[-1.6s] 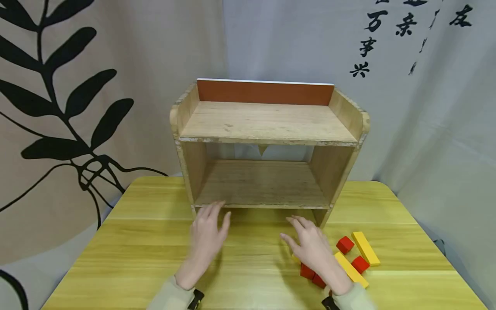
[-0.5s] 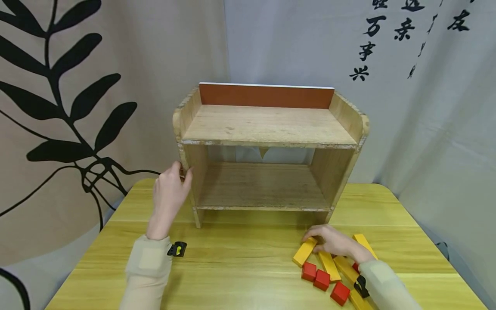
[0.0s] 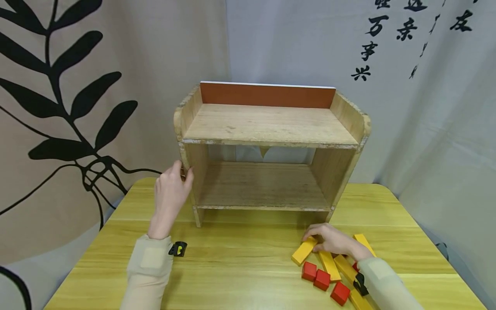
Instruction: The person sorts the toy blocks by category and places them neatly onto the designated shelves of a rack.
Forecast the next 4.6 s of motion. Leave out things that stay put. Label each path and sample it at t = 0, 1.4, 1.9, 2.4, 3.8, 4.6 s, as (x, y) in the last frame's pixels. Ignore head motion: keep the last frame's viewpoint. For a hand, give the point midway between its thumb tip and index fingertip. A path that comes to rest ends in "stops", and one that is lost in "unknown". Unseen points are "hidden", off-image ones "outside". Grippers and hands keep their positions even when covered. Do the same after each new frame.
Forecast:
yellow rectangular block: (304, 251) (289, 212) (278, 177) (262, 138) (234, 128) (221, 123)
right hand: (303, 246) (291, 213) (282, 180) (266, 143) (228, 145) (209, 144)

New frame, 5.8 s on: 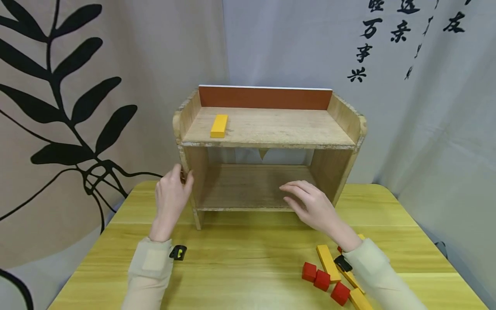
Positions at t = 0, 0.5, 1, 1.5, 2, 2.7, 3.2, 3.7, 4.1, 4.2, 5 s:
yellow rectangular block: (329, 263) (329, 263) (329, 263) (328, 264) (322, 260) (314, 245) (307, 228) (295, 205) (286, 181) (284, 174) (267, 138)
red cube: (309, 272) (309, 272) (309, 272) (309, 272) (298, 270) stops
red cube: (322, 280) (322, 280) (322, 280) (322, 280) (312, 278) stops
right hand: (277, 195) (302, 221) (313, 241) (319, 252) (318, 251) (316, 239) (312, 225) (304, 206) (297, 186) (294, 180) (275, 144)

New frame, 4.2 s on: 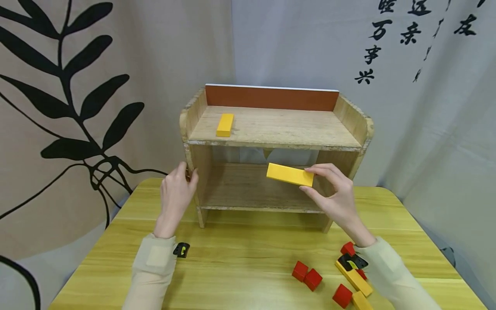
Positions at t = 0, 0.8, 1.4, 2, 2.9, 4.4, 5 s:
yellow rectangular block: (290, 175) (273, 138) (265, 135) (256, 131) (251, 126) stops
right hand: (299, 180) (280, 145) (268, 140) (254, 143) (241, 148) (314, 216) (331, 252)

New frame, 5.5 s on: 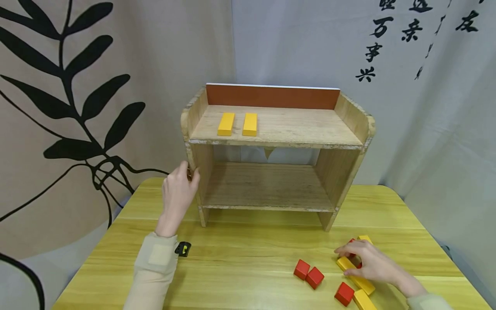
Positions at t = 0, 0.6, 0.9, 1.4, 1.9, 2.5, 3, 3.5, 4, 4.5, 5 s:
yellow rectangular block: (356, 276) (345, 264) (345, 263) (343, 262) (338, 254) (323, 232) (315, 211) (306, 196) (300, 173) (289, 145) (279, 135)
right hand: (333, 263) (325, 258) (331, 261) (333, 263) (329, 254) (319, 234) (310, 213) (303, 198) (298, 175) (287, 147) (277, 136)

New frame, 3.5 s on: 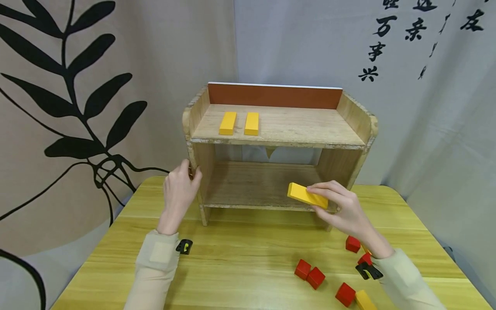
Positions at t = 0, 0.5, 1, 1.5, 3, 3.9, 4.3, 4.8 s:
yellow rectangular block: (308, 195) (301, 172) (290, 144) (281, 134) (277, 130) (275, 124) stops
right hand: (304, 198) (299, 175) (289, 147) (279, 135) (273, 144) (265, 142) (282, 170) (318, 205)

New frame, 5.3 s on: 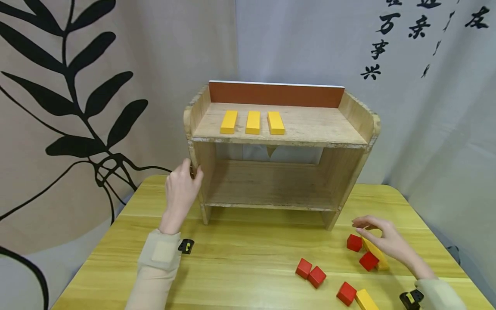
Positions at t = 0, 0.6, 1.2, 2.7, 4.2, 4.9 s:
yellow rectangular block: (376, 253) (376, 253) (375, 251) (384, 223) (356, 167) (322, 133)
right hand: (349, 227) (364, 239) (365, 245) (376, 222) (351, 169) (316, 133)

